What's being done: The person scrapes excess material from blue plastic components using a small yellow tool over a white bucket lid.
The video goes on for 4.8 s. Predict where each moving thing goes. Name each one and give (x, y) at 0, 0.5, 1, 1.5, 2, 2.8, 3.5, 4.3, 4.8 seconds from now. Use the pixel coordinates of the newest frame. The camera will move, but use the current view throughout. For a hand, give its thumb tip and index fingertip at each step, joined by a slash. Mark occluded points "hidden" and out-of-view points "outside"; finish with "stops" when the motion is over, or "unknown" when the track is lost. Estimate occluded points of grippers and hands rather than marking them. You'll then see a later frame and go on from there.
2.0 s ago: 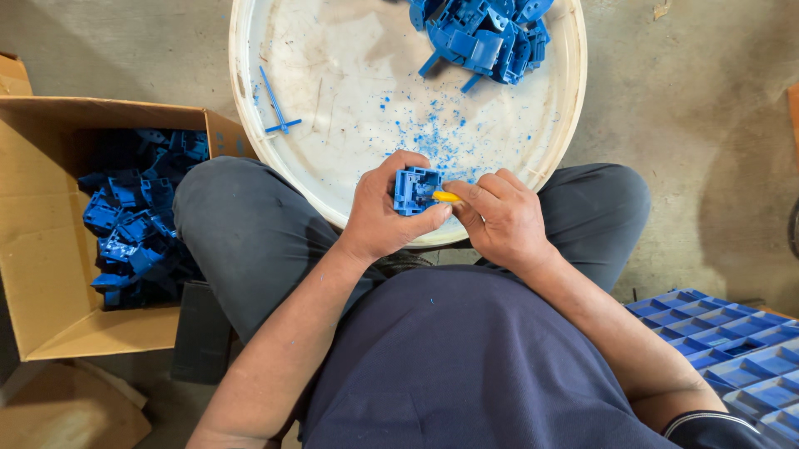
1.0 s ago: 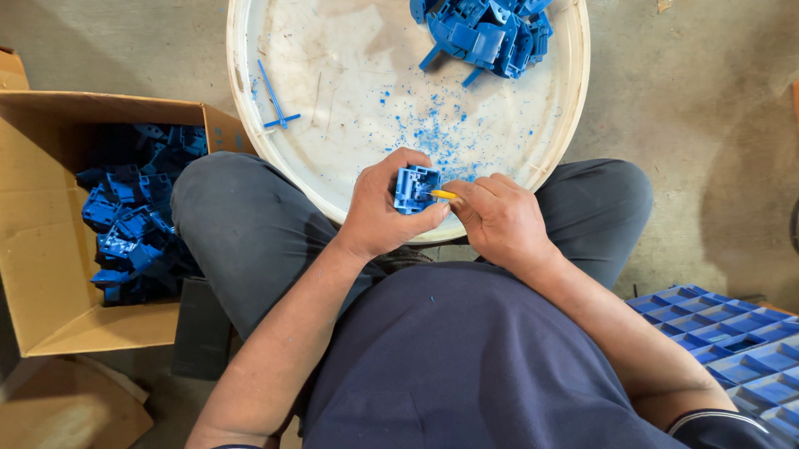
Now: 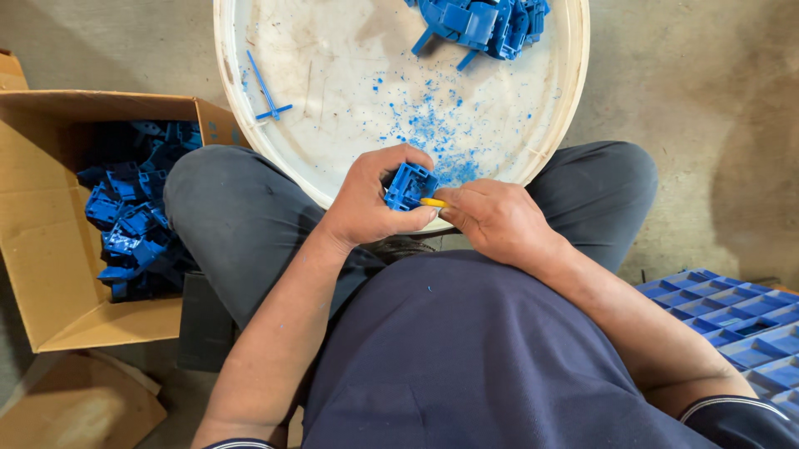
left hand: (431, 214)/(429, 176) (430, 215)/(426, 173) (435, 228)/(434, 183) (442, 211)/(429, 172) (435, 219)/(431, 177) (434, 225)/(434, 179) (440, 228)/(437, 185) (445, 216)/(430, 173) (445, 222)/(435, 173)

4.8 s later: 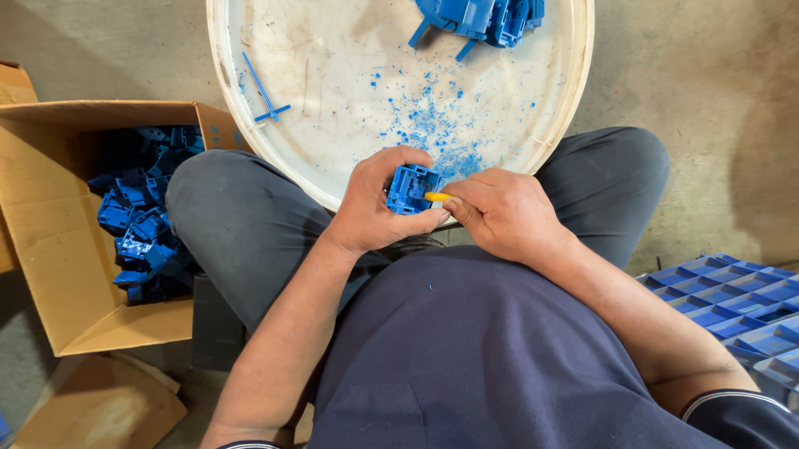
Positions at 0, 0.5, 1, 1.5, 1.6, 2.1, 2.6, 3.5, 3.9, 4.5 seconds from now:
yellow utility knife: (437, 197) (455, 184) (486, 160) (499, 161) (493, 162) (514, 138) (490, 160) (494, 177) (481, 177) (517, 126)
blue plastic housing: (412, 190) (399, 182) (376, 184) (413, 173) (414, 162) (446, 139) (418, 148) (420, 156) (438, 184) (105, 263)
left hand: (442, 216)/(430, 167) (439, 217)/(416, 156) (424, 202)/(394, 149) (440, 191)/(459, 139) (422, 179)/(451, 137) (417, 153)/(403, 110) (411, 140)/(416, 116) (438, 159)/(422, 131) (441, 164)/(446, 158) (81, 232)/(5, 230)
right hand: (448, 202)/(447, 195) (463, 190)/(457, 181) (492, 170)/(473, 170) (474, 185)/(468, 153) (462, 200)/(467, 133) (486, 154)/(483, 127) (487, 173)/(466, 158) (492, 181)/(477, 164) (456, 197)/(458, 189) (497, 134)/(492, 137)

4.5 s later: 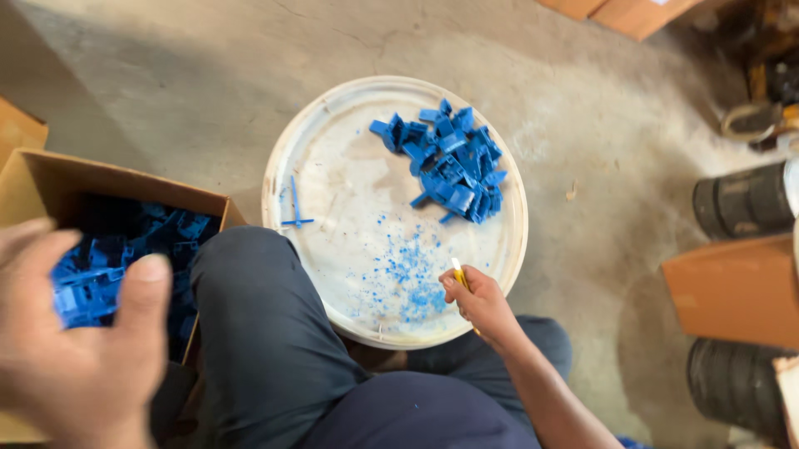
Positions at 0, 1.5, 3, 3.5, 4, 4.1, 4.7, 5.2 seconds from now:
yellow utility knife: (461, 278) (465, 252) (422, 319) stops
blue plastic housing: (388, 131) (400, 237) (404, 321) stops
left hand: (175, 265)/(112, 250) (399, 228)/(401, 211) (405, 292)/(409, 276) (402, 288)/(406, 277) (403, 287)/(406, 280) stops
right hand: (447, 281)/(442, 283) (457, 235)/(442, 234) (389, 351)/(420, 318) stops

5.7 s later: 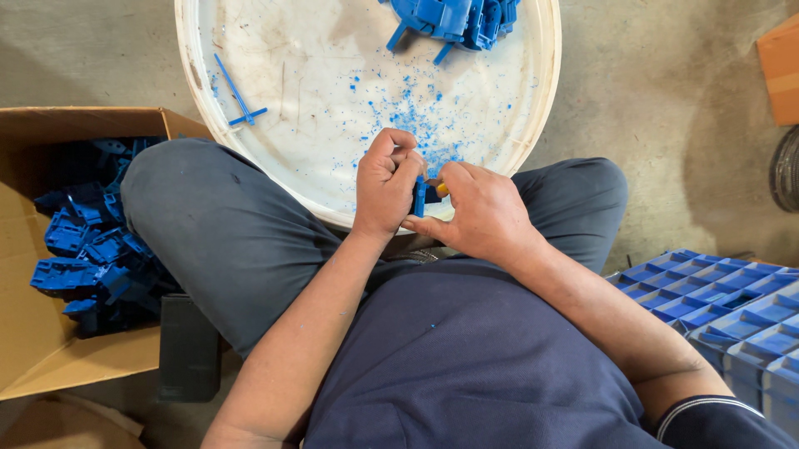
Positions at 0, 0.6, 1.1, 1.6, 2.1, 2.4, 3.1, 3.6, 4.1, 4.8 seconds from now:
yellow utility knife: (442, 190) (441, 192) (437, 204) (438, 192) (438, 199) (439, 206) (440, 201) (441, 206) (438, 211) (453, 171)
left hand: (416, 156)/(416, 149) (417, 157)/(416, 150) (413, 156)/(411, 143) (416, 159)/(414, 144) (415, 160)/(414, 146) (414, 159)/(412, 144) (413, 159)/(412, 145) (411, 160)/(411, 147) (408, 158)/(406, 144) (406, 140)/(412, 166)
right hand: (410, 226)/(444, 191) (410, 224)/(446, 196) (406, 219)/(442, 207) (404, 224)/(438, 191) (405, 221)/(439, 200) (404, 220)/(443, 207) (404, 218)/(444, 204) (404, 222)/(442, 209) (404, 220)/(447, 216) (415, 207)/(450, 171)

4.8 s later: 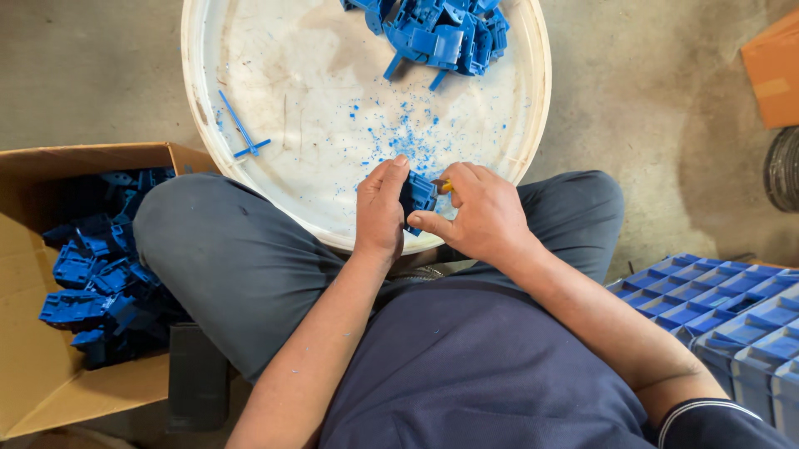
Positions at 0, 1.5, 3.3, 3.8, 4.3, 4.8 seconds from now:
yellow utility knife: (446, 187) (424, 192) hidden (437, 176) stops
blue plastic housing: (417, 198) (404, 185) hidden (414, 162) stops
right hand: (411, 223)/(443, 187) (397, 216)/(422, 186) (441, 142)/(438, 130) (427, 185)/(432, 173) (414, 190)/(442, 178) (415, 186)/(443, 185)

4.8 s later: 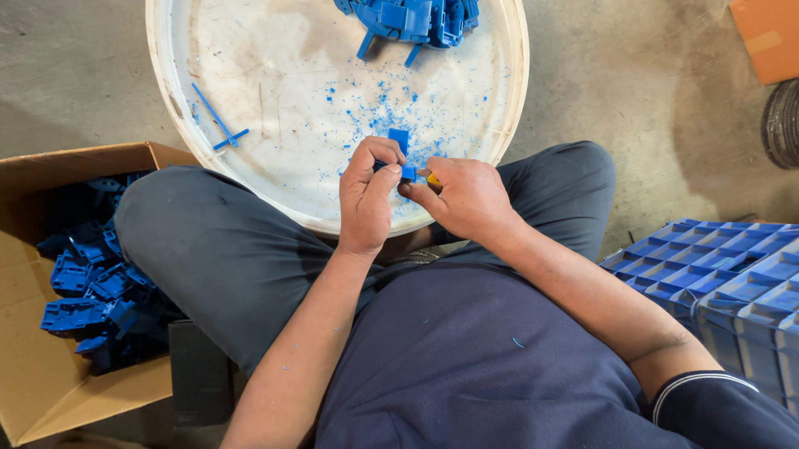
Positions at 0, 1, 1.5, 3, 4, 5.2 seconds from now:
yellow utility knife: (433, 181) (397, 204) hidden (407, 194) (423, 186) (417, 191)
blue plastic housing: (399, 162) (381, 194) (385, 193) (390, 189) stops
left hand: (394, 172)/(394, 168) (367, 147)/(371, 171) (374, 147)/(376, 173) (376, 148)/(376, 179) (382, 148)/(381, 172) (392, 154)/(385, 179)
right hand: (403, 190)/(434, 186) (394, 204)/(391, 196) (394, 205)/(394, 198) (398, 196)/(399, 181) (407, 203)/(410, 177) (390, 239)/(418, 191)

